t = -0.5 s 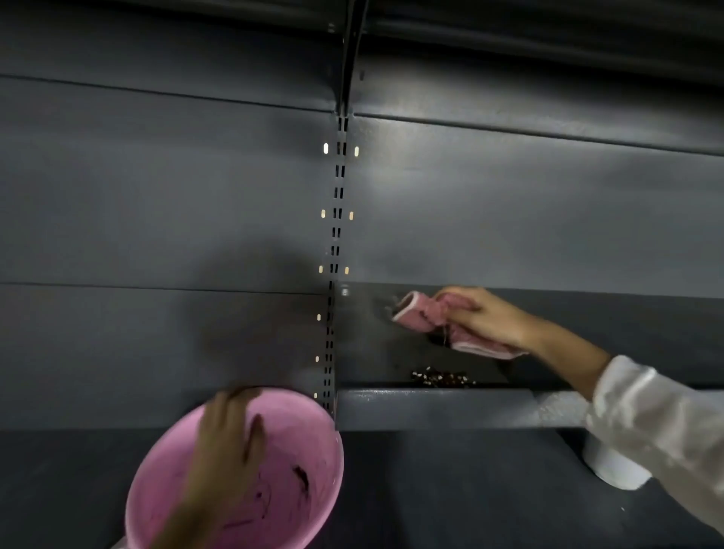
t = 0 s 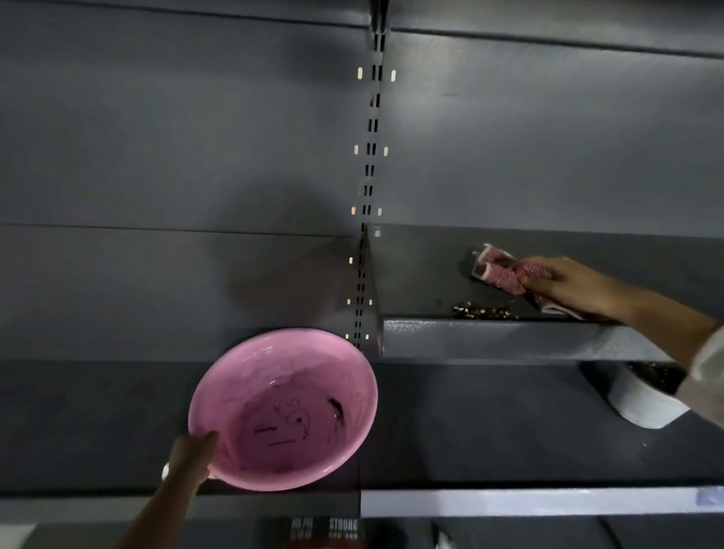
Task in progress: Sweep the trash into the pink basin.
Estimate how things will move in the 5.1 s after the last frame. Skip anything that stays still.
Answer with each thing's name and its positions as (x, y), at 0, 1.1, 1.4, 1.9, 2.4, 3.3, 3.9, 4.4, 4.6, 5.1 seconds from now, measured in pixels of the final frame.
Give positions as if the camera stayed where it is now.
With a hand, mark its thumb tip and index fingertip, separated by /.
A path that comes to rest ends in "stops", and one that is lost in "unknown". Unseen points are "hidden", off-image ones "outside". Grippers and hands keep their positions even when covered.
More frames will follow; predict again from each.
pink plastic basin: (284, 410) (359, 366) (365, 368) (366, 379) (392, 392) (379, 386) (359, 391) (298, 418) (283, 415) (273, 413)
pink cleaning cloth: (515, 278) (484, 281) (424, 285) (306, 316) (459, 284) (497, 275) (273, 336) (265, 386) (284, 388) (298, 390)
pile of dark debris: (484, 311) (484, 311) (445, 314) (328, 419) (347, 427) (335, 425) (316, 424) (260, 452) (247, 452) (237, 441)
left hand: (215, 438)/(207, 454) (266, 366)/(275, 365) (269, 366)/(278, 364) (266, 370)/(272, 364) (286, 374)/(290, 371) (282, 370)/(294, 370) (261, 365)/(267, 369) (208, 414)/(218, 411) (199, 422)/(204, 415) (192, 419)/(200, 410)
right hand: (518, 279)/(501, 268) (498, 284)/(477, 273) (436, 287)/(416, 281) (315, 280)/(305, 291) (469, 287)/(459, 288) (496, 267)/(494, 275) (284, 310)/(283, 311) (268, 360)/(275, 362) (292, 362)/(296, 370) (304, 367)/(305, 375)

